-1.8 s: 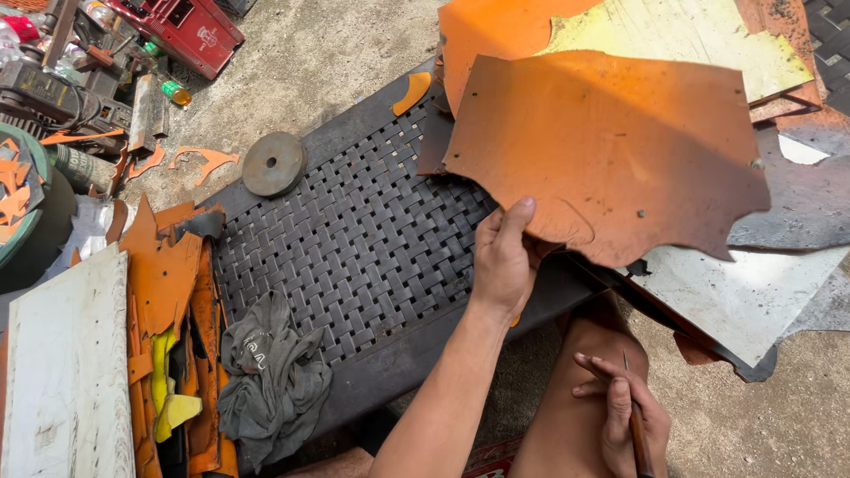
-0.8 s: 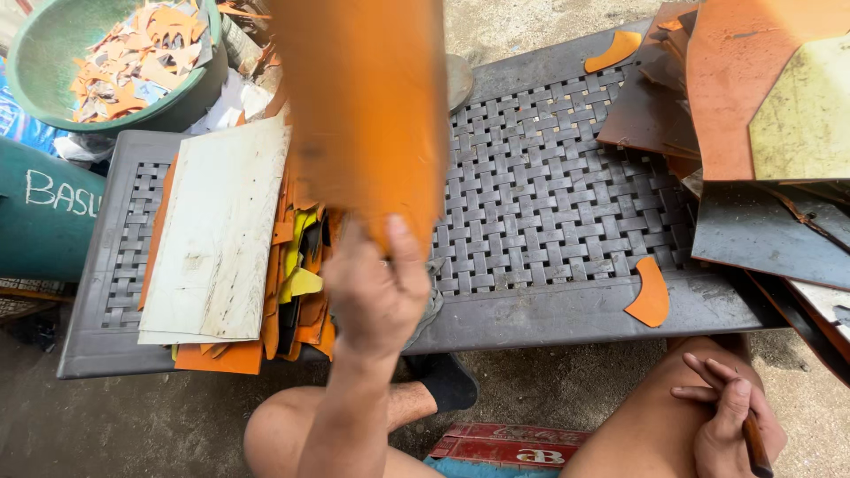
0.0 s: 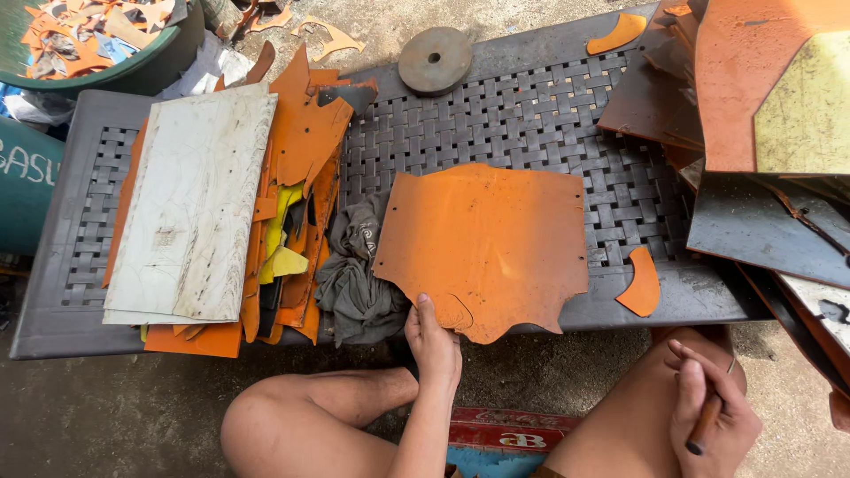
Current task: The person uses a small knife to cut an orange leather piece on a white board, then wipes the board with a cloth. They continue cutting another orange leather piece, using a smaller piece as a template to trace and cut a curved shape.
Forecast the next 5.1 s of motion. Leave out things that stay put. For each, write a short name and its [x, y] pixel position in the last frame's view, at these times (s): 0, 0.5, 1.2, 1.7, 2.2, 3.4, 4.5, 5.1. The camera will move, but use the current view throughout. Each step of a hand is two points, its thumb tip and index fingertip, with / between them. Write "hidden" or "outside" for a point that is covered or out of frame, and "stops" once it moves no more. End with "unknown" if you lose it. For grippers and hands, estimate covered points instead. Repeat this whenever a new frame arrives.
large orange sheet with darkened edges: [483, 248] [522, 261] [541, 253] [529, 218] [542, 242] [548, 243] [505, 266] [465, 236]
grey cloth rag: [356, 276] [356, 276] [356, 250] [539, 262] [411, 159] [486, 152] [394, 192] [503, 231]
wooden-handled awl: [709, 412] [655, 328] [595, 344] [587, 335] [590, 331] [585, 333] [587, 327] [575, 318]
left hand: [422, 294]/[440, 290] [484, 319]/[503, 330] [368, 283]/[348, 243] [523, 312]/[531, 275] [436, 220]/[414, 176] [507, 191]/[518, 159] [405, 237]/[405, 199] [522, 287]/[539, 249]
right hand: [693, 359]/[684, 350] [632, 310]/[650, 296] [574, 324]/[599, 299] [583, 332]/[595, 314] [569, 316]/[590, 292] [564, 319]/[586, 295] [581, 319]/[569, 284] [566, 312]/[581, 278]

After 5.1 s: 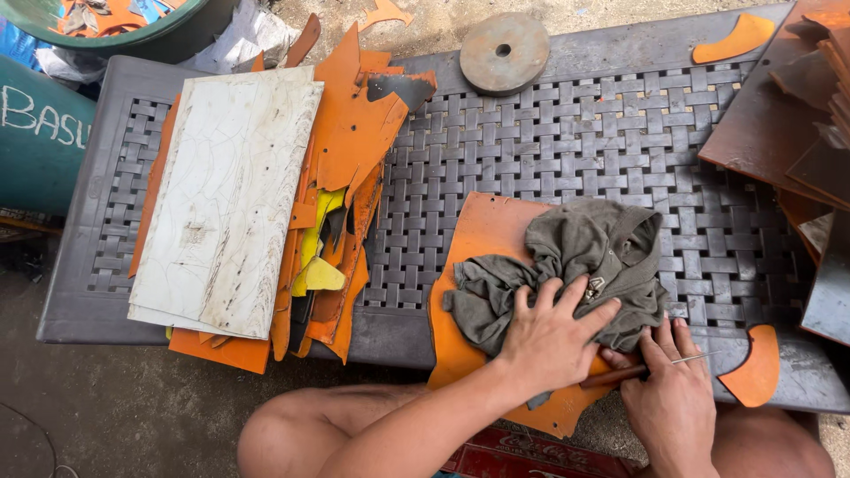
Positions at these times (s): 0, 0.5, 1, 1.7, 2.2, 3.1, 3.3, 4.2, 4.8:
large orange sheet with darkened edges: [511, 252] [538, 312] [547, 322] [546, 309] [537, 312] [570, 309] [572, 312] [574, 311] [578, 298]
grey cloth rag: [571, 272] [430, 146] [584, 259] [490, 133] [542, 166] [498, 138] [498, 138] [486, 122] [476, 139]
wooden-handled awl: [635, 372] [649, 348] [610, 410] [604, 406] [603, 402] [628, 472] [661, 466] [479, 187] [754, 321]
left hand: [580, 334]/[608, 292] [442, 182]/[441, 143] [563, 328]/[602, 292] [508, 175]/[514, 132] [541, 205]/[568, 180] [482, 328]/[455, 271] [498, 360]/[460, 305] [453, 211]/[456, 163] [480, 256]/[454, 216]
right hand: [624, 362]/[648, 326] [641, 331]/[654, 289] [583, 389]/[623, 355] [580, 387]/[616, 353] [577, 381]/[613, 346] [605, 442]/[637, 414] [629, 433]/[672, 404] [488, 177]/[490, 134] [716, 303]/[755, 295]

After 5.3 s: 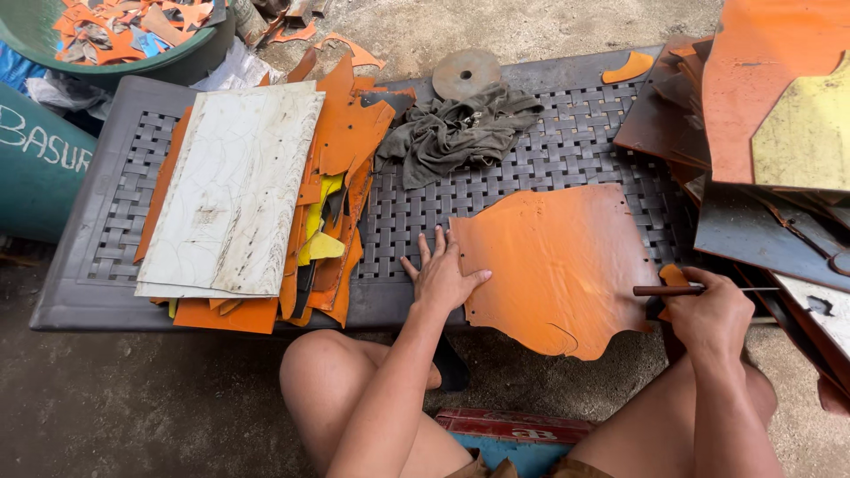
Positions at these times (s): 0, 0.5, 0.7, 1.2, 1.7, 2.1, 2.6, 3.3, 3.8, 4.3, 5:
large orange sheet with darkened edges: [552, 268] [566, 279] stops
wooden-handled awl: [691, 289] [684, 323] [608, 297] [512, 301] [504, 281] [504, 269] [503, 268] [503, 268] [507, 270] [549, 199] [514, 198]
small curved orange template: [672, 281] [646, 328] [579, 308] [498, 263] [483, 255] [483, 243] [482, 242] [481, 243] [485, 245] [483, 241] [479, 237]
left hand: [489, 277]/[450, 237] [489, 279]/[461, 242] [466, 282]/[453, 257] [441, 295]/[440, 274] [475, 278]/[468, 244] [477, 265]/[471, 232] [477, 265]/[469, 229] [479, 272]/[469, 230] [480, 260]/[480, 241] [480, 260]/[478, 264] [480, 263]/[473, 269]
right hand: [677, 299]/[686, 273] [664, 324]/[664, 300] [588, 303]/[588, 284] [507, 300]/[505, 274] [491, 279]/[491, 255] [488, 265]/[492, 246] [489, 263]/[492, 247] [485, 264]/[489, 248] [488, 267]/[492, 251] [530, 193]/[511, 208] [481, 195]/[482, 214]

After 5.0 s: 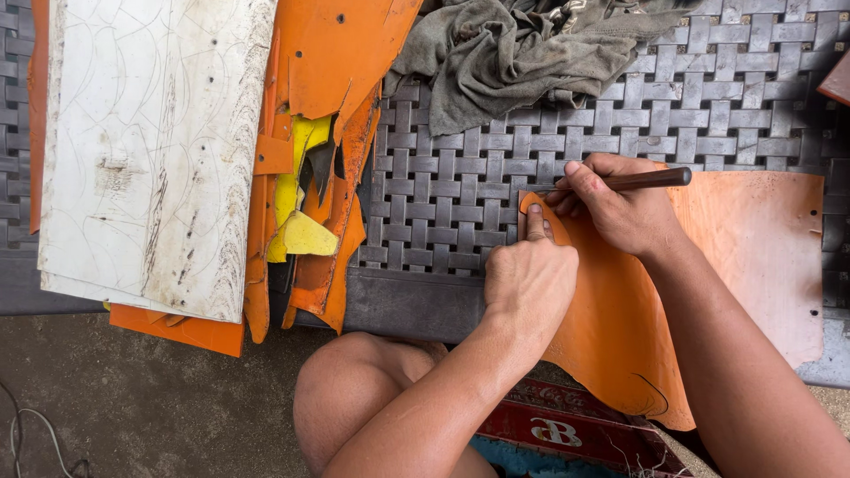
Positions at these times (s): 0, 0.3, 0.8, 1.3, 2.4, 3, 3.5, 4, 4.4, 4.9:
wooden-handled awl: [631, 181] [618, 191] [636, 185] [626, 196] [609, 345] [780, 334] [552, 202] [542, 207] [528, 210] [537, 156]
small curved orange template: [547, 223] [551, 221] [554, 222] [554, 224] hidden [527, 210] [545, 268] [547, 268] [545, 266] [539, 262]
left hand: [544, 272]/[532, 277] [547, 267]/[536, 268] [546, 269]/[536, 270] [545, 269]/[536, 266] [553, 246]/[551, 252] [557, 255]/[558, 264] [593, 304]/[585, 283] [594, 312]/[583, 298] [578, 298]/[571, 288] [562, 310]/[560, 303]
right hand: [572, 165]/[563, 191] [571, 173]/[566, 197] [584, 164]/[570, 191] [575, 177]/[571, 201] [576, 313]/[561, 307] [722, 259]/[688, 280] [515, 232]/[518, 238] [504, 240]/[519, 241] [479, 222]/[505, 223] [502, 178]/[529, 199]

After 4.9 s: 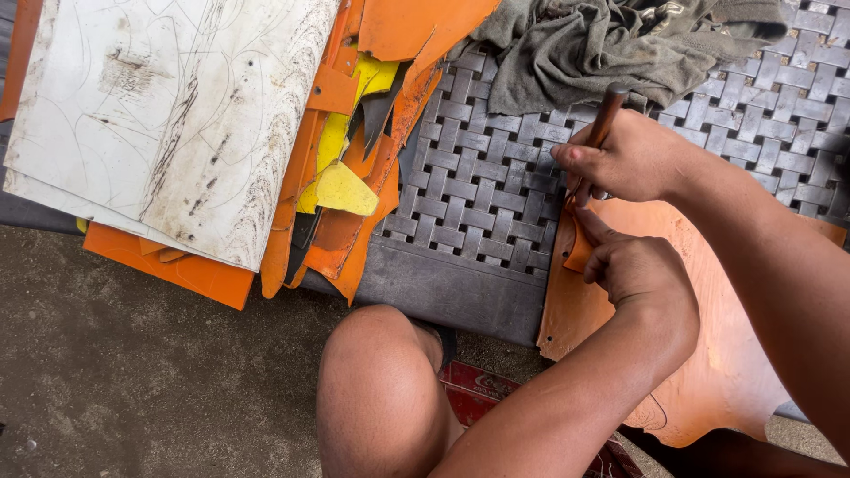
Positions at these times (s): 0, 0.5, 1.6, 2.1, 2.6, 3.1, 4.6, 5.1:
wooden-handled awl: [598, 133] [587, 133] [797, 319] [763, 351] [673, 313] [665, 302] stops
small curved orange template: [579, 244] [579, 246] [595, 301] [598, 310] [636, 251] [631, 232] stops
left hand: [598, 295]/[595, 287] [598, 292]/[596, 289] [601, 346]/[592, 310] [580, 281]/[600, 269] [622, 280]/[622, 241] [627, 269]/[619, 230] [583, 253]/[615, 221] [581, 254]/[614, 222]
right hand: [557, 150]/[575, 179] [548, 147]/[574, 182] [758, 266]/[737, 261] [736, 313]/[717, 297] [625, 316]/[650, 265] [625, 287]/[644, 246] [619, 289]/[638, 256] [616, 291]/[637, 256]

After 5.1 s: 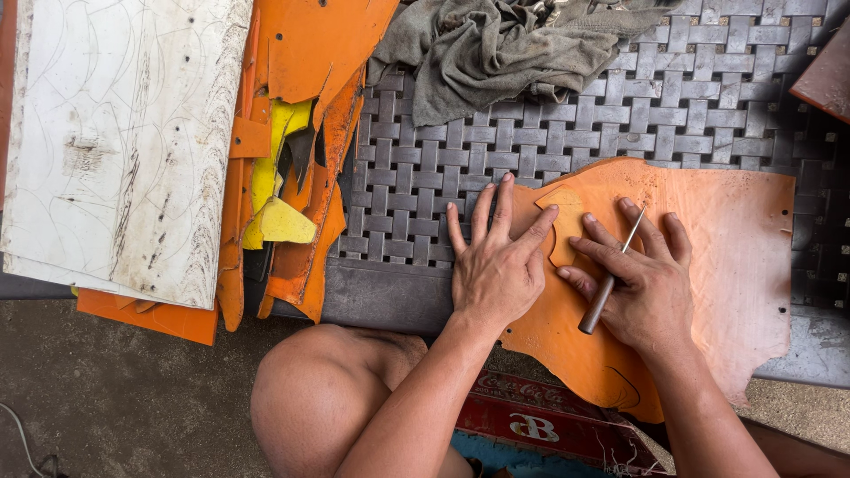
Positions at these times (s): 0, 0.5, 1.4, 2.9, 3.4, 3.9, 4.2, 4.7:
wooden-handled awl: [607, 285] [608, 284] [608, 283] [606, 279] [608, 278] [669, 133] [656, 133] [663, 220]
small curved orange template: [564, 223] [564, 223] [564, 223] [562, 221] [567, 208] stops
right hand: [560, 279]/[576, 244] [560, 276]/[577, 243] [561, 274]/[576, 240] [558, 272]/[574, 238] [570, 271]/[581, 237] [624, 119]/[604, 159] [611, 119]/[592, 160] [623, 182]/[603, 203]

